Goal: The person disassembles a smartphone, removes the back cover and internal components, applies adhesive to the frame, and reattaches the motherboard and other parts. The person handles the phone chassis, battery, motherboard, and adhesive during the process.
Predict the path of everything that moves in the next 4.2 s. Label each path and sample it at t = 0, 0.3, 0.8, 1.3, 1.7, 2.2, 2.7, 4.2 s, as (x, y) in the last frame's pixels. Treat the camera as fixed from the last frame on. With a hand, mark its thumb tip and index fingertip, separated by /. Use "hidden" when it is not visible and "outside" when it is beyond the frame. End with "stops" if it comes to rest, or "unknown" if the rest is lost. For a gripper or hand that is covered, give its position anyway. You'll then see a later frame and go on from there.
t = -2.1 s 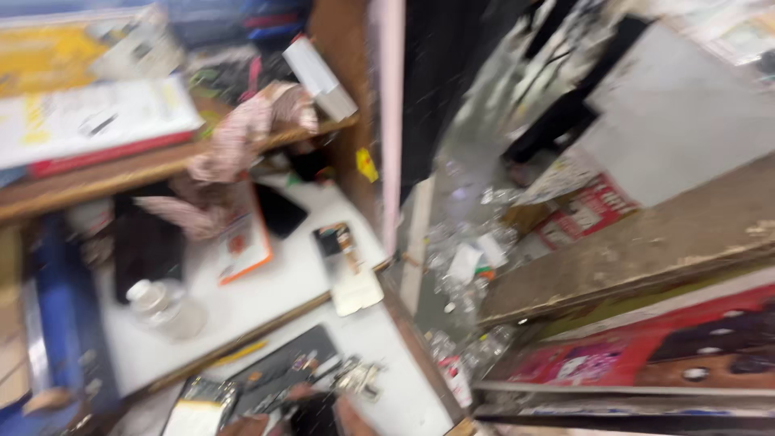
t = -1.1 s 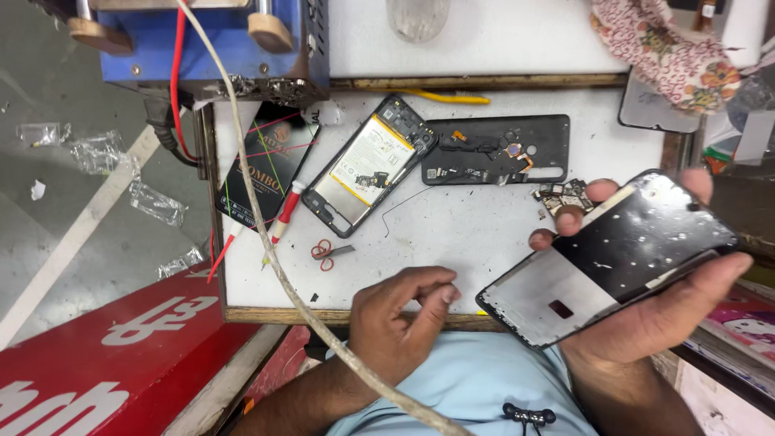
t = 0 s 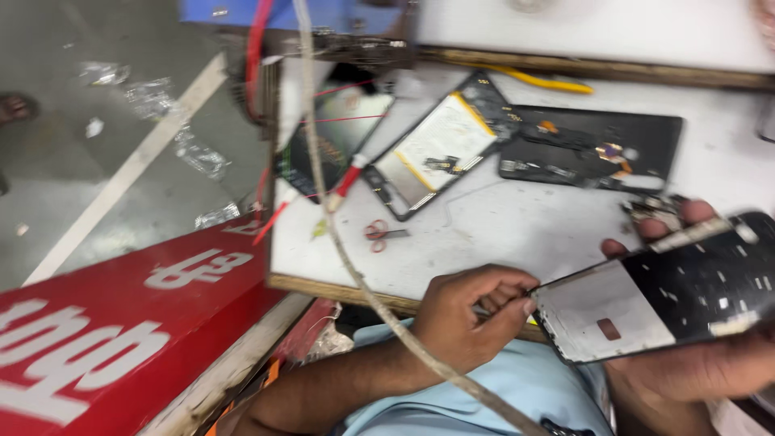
phone chassis frame, silver and black: (660, 288) (585, 268) (538, 296) (523, 303) (530, 309) (542, 303) (539, 300) hidden
small metal blade: (391, 234) (383, 239) (371, 247) (420, 257) (422, 261) hidden hidden (358, 209)
left hand: (525, 307)/(529, 280) (433, 256)/(434, 233) (363, 256)/(367, 237) (410, 259)/(403, 239) (409, 276)/(409, 256) (482, 254)/(484, 233) (491, 243)/(485, 230) (449, 397)/(480, 377)
right hand: outside/(733, 236) (643, 285)/(679, 242) (615, 326)/(628, 270) (574, 348)/(578, 300) (570, 348)/(578, 308) (566, 350)/(575, 311) (557, 353)/(571, 310) (611, 384)/(596, 357)

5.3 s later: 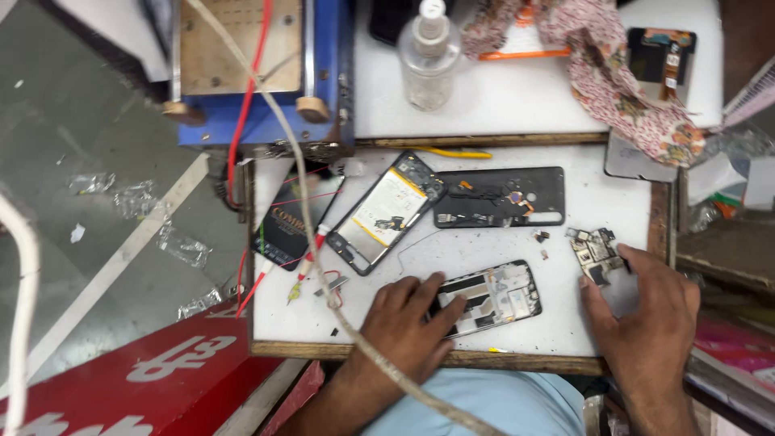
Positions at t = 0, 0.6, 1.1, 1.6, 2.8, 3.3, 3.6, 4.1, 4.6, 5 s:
phone chassis frame, silver and black: (484, 298) (484, 280) stops
small charging circuit board: (389, 223) (389, 223) (395, 226) (472, 338) stops
thin black antenna wire: (418, 241) (418, 241) (418, 241) (418, 241) (418, 241) (418, 241) (418, 241) (418, 241) (461, 264) (497, 283)
left hand: (450, 349)/(458, 298) (395, 258)/(395, 234) (384, 239)/(380, 225) (450, 356)/(458, 332) (459, 349)/(461, 332) (454, 346)/(461, 328) (452, 351)/(460, 331) (399, 280)/(403, 264) (428, 247)/(421, 248) (449, 324)/(449, 320)
right hand: (587, 283)/(623, 255) (626, 302)/(615, 300) (506, 328)/(501, 294) (507, 322)/(499, 303) (487, 365)/(488, 351) (486, 362)/(484, 347) (487, 362)/(486, 347) (493, 364)/(489, 350) (520, 354)/(520, 350) (541, 356)/(540, 342)

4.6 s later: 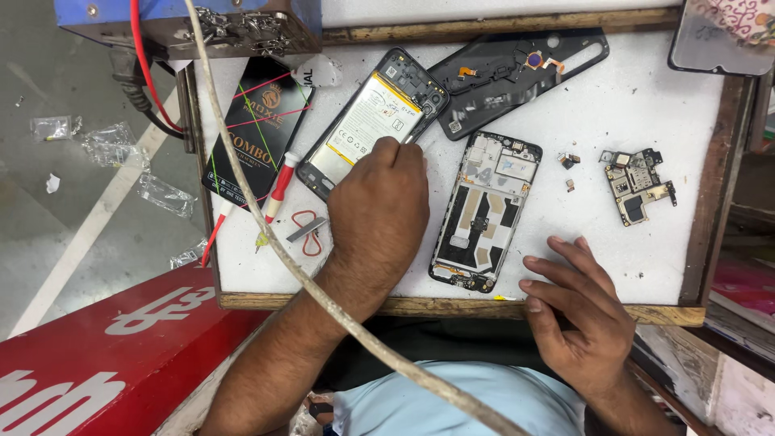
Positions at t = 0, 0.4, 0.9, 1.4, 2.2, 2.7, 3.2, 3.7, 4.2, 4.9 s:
thin black antenna wire: (471, 180) (511, 204) (565, 236) (539, 211) (512, 224) (514, 226) (514, 221) (530, 208) hidden hidden
left hand: (420, 166)/(412, 167) (444, 258)/(445, 253) (509, 296)/(510, 291) (428, 248)/(433, 233) (445, 295)/(459, 276) (451, 296)/(465, 277) (467, 290)/(462, 276) (461, 293)/(464, 274) (453, 297)/(472, 266) (487, 245)/(502, 228)
right hand: (528, 292)/(528, 287) (552, 294)/(552, 278) (513, 307)/(524, 250) (517, 289)/(535, 243) (511, 280)/(534, 239) (508, 278)/(533, 236) (507, 275)/(529, 237) (501, 269)/(529, 242) (499, 271)/(519, 249) (500, 261)/(494, 234)

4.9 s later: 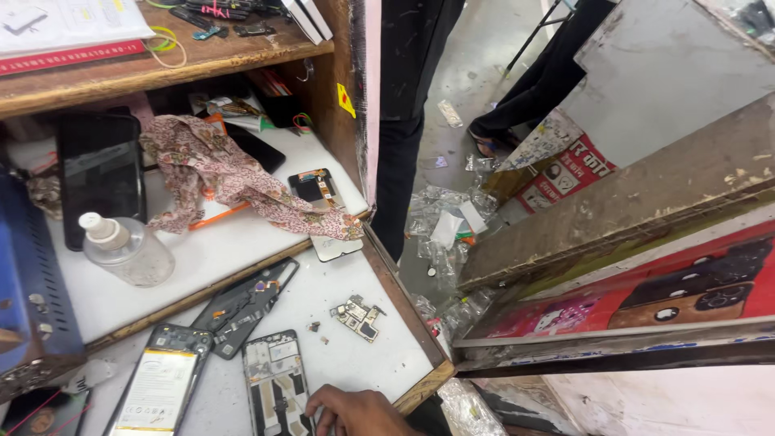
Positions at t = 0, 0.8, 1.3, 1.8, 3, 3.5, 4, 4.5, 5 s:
thin black antenna wire: hidden (332, 391) (336, 386) (338, 370) (330, 382) (346, 378) (339, 378) (338, 368) (325, 369)
left hand: (327, 423)/(329, 400) outside outside outside outside outside outside outside outside
right hand: (333, 431)/(318, 412) outside/(341, 401) (350, 431)/(352, 400) (344, 427)/(351, 396) outside/(347, 401) (349, 430)/(350, 396) outside outside/(340, 432) (350, 430)/(329, 394)

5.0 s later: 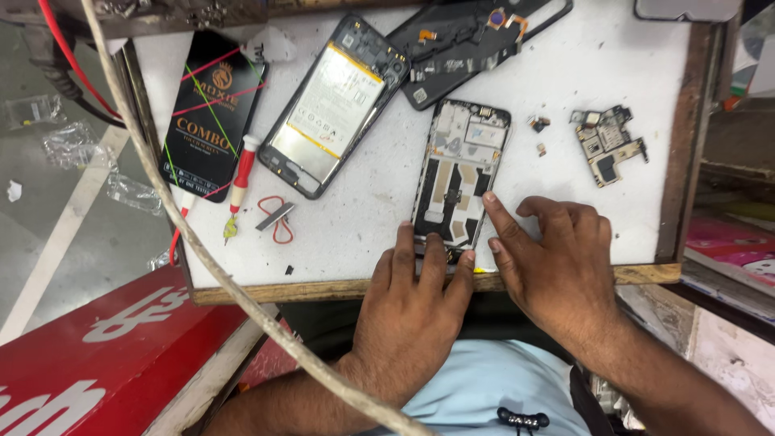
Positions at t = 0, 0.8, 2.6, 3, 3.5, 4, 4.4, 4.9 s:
white glue tube with green nozzle: hidden hidden hidden (467, 323) (458, 319) (363, 262) (442, 224) (461, 185)
left hand: (455, 294)/(464, 254) (446, 287)/(460, 247) (403, 267)/(379, 274) (437, 345)/(442, 290) (420, 357)/(426, 322) (353, 288)/(344, 256) (411, 231)/(436, 198) (430, 198)/(460, 158)
right hand: (491, 250)/(488, 203) (477, 234)/(496, 169) unknown

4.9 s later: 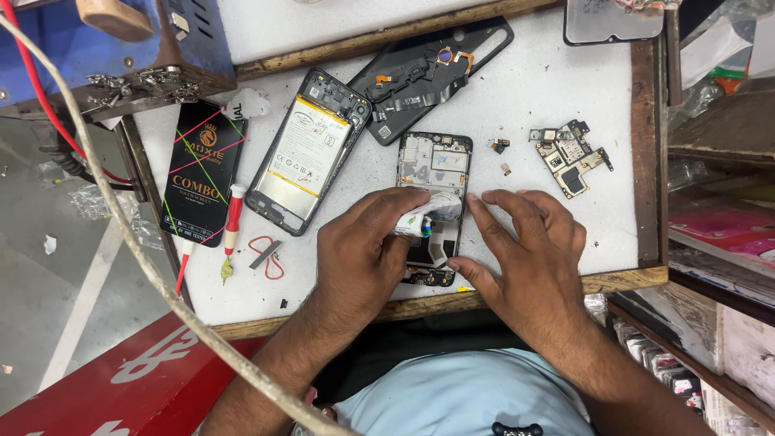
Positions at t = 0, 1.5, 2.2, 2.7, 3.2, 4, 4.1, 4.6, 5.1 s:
white glue tube with green nozzle: (427, 214) (447, 258) (391, 252) (395, 249) (396, 250) (394, 255) (395, 254) (393, 253) (375, 257)
left hand: (402, 228)/(421, 191) (425, 260)/(440, 235) (372, 250)/(376, 243) (379, 244)/(384, 242) (382, 247)/(385, 244) (379, 251)/(383, 247) (379, 250)/(383, 247) (379, 248)/(383, 245) (351, 266)/(374, 240)
right hand: (453, 271)/(472, 205) (460, 269)/(469, 206) (469, 284)/(471, 229) (475, 314)/(457, 270) (482, 283)/(466, 238) (498, 232)/(469, 204) (502, 234)/(471, 205) (505, 272)/(466, 252) (496, 297)/(473, 272)

